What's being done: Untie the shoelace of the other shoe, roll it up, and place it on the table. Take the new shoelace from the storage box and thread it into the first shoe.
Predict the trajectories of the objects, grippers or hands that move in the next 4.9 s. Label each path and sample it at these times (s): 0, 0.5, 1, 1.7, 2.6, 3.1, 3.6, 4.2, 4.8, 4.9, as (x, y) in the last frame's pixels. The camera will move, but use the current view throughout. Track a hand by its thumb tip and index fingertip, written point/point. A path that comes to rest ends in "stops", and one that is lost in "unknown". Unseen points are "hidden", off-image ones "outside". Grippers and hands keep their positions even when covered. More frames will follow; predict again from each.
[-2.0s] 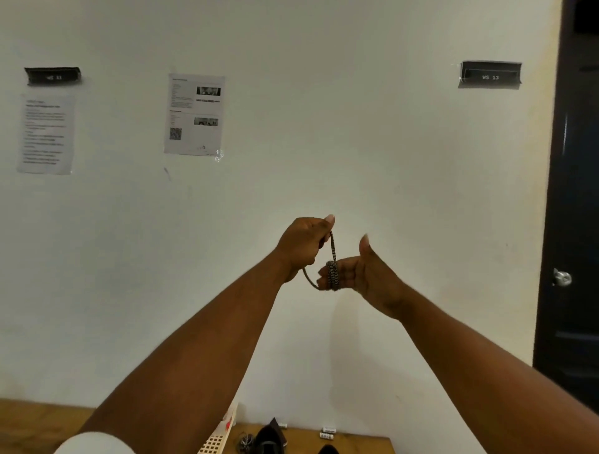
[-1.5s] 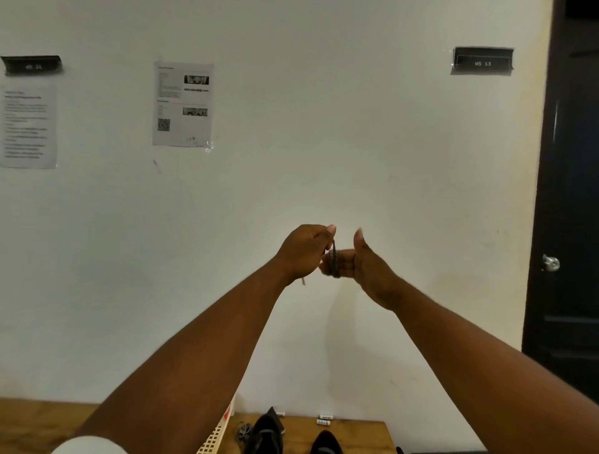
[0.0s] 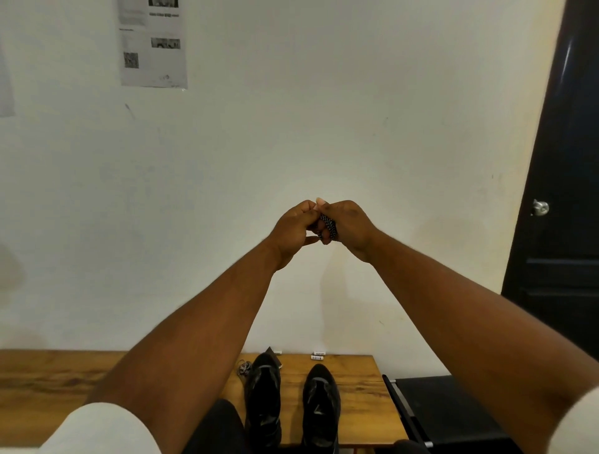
black-and-white patterned shoelace: (328, 225) (322, 253) (309, 325) (335, 366) stops
black shoelace: hidden hidden (214, 350) (214, 350) (214, 350) (214, 350) (214, 350) (206, 353) (230, 321) (232, 323)
left hand: (317, 209)/(321, 222) (318, 230)/(322, 247) (309, 312)/(309, 319) (325, 359)/(324, 361) (313, 398)/(307, 393) (298, 362)/(294, 359) (206, 334)/(206, 337) (190, 343)/(188, 343) (216, 335)/(220, 334) (217, 336)/(221, 335)
right hand: (317, 199)/(315, 227) (320, 225)/(317, 242) (312, 320)/(312, 317) (338, 362)/(340, 361) (320, 391)/(326, 388) (308, 378)/(311, 369) (222, 342)/(224, 338) (214, 351)/(215, 345) (234, 317)/(236, 317) (235, 318)/(237, 318)

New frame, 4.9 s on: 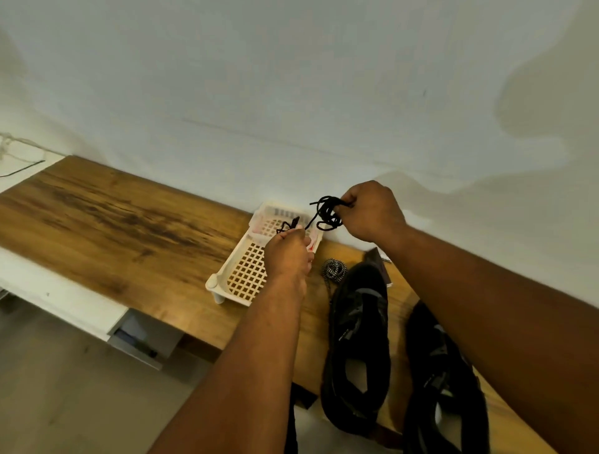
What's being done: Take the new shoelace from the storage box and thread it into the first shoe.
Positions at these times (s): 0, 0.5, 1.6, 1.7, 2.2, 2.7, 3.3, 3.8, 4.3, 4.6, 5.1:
black shoelace: (328, 212) (330, 230) (479, 335) (501, 347) (505, 356) (534, 382) (522, 414) (457, 351) (442, 343) (447, 343) (442, 343)
black sneaker: (445, 384) (445, 384) (445, 384) (445, 384) (445, 384) (445, 384) (445, 384) (444, 392) (449, 399) (449, 399) (454, 401)
left hand: (301, 233)/(308, 232) (315, 217)/(329, 222) (454, 288)/(449, 287) (507, 341)/(505, 333) (500, 330)/(513, 333) (487, 326)/(490, 312) (481, 327)/(478, 314) (461, 350)/(435, 323) (436, 348)/(436, 330) (432, 346)/(434, 330) (436, 353)/(437, 333)
right hand: (336, 206)/(339, 206) (337, 227)/(333, 225) (487, 332)/(481, 336) (508, 350)/(502, 352) (518, 357)/(512, 355) (536, 384)/(527, 367) (488, 334)/(483, 332) (458, 342)/(458, 345) (448, 343)/(446, 345) (454, 344)/(452, 344) (446, 347)/(443, 343)

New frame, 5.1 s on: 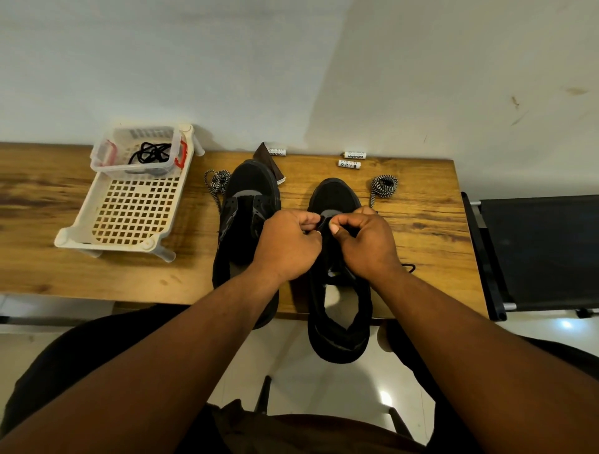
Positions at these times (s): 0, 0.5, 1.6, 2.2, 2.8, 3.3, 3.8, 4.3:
black shoelace: (328, 222) (327, 223) (330, 226) (377, 225) (410, 247) (354, 214) (377, 243) (359, 184)
left hand: (317, 233)/(319, 213) (312, 214)/(314, 213) (317, 165)/(320, 179) (357, 183)/(362, 178) (320, 164)/(301, 189) (296, 104)/(301, 136) (339, 195)/(340, 169) (310, 166)/(300, 131)
right hand: (331, 225)/(328, 222) (330, 227)/(329, 221) (331, 228)/(337, 232) (369, 163)/(370, 187) (387, 180)/(394, 194) (370, 212)/(367, 202) (345, 197)/(343, 185) (382, 171)/(377, 177)

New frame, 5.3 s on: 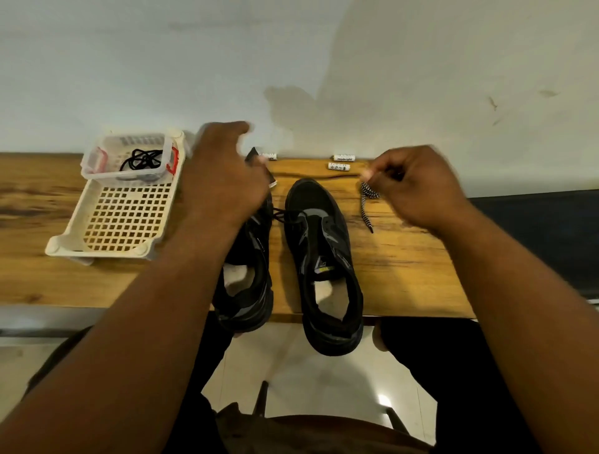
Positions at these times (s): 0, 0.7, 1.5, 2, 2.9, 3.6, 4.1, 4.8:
black shoelace: (283, 215) (317, 208) (270, 187) (274, 191) (277, 198) (362, 208) (349, 207) (336, 215)
left hand: (265, 151)/(256, 134) (318, 204)/(322, 187) (308, 214)/(310, 219) (318, 218)/(318, 223) (321, 220)/(324, 229) (329, 228)/(310, 182) stops
right hand: (361, 171)/(361, 177) (321, 200)/(333, 206) (326, 224)/(330, 222) (332, 220)/(327, 222) (331, 219)/(329, 220) (407, 138)/(393, 145) (374, 156)/(369, 172) (335, 198)/(342, 218)

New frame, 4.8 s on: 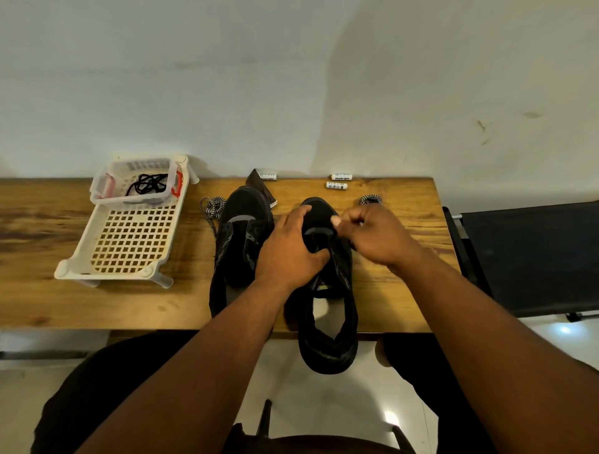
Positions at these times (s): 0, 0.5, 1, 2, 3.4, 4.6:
black shoelace: (334, 236) (358, 241) (403, 208) hidden (274, 386) (373, 267)
black sneaker: (327, 284) (325, 285) (329, 328) (329, 328) (315, 354) (332, 291)
left hand: (331, 246)/(307, 202) (330, 248)/(300, 227) (257, 138)/(280, 155) unknown
right hand: (332, 219)/(339, 239) (349, 221)/(358, 239) (414, 150)/(386, 152) unknown

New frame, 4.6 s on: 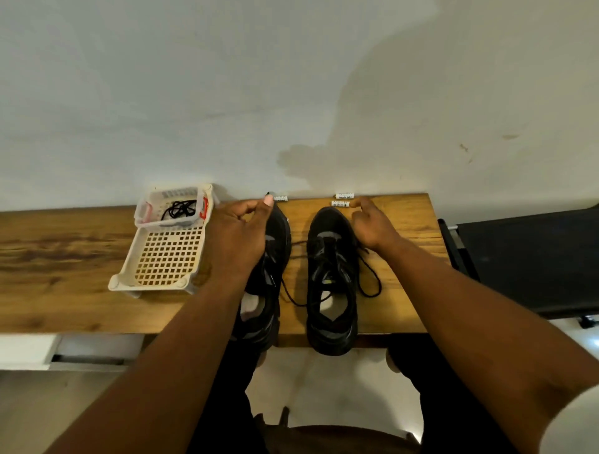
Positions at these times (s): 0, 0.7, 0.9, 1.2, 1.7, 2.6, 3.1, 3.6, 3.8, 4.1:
black shoelace: (369, 271) hidden hidden hidden (394, 209) (371, 266) (513, 168) hidden hidden (395, 274)

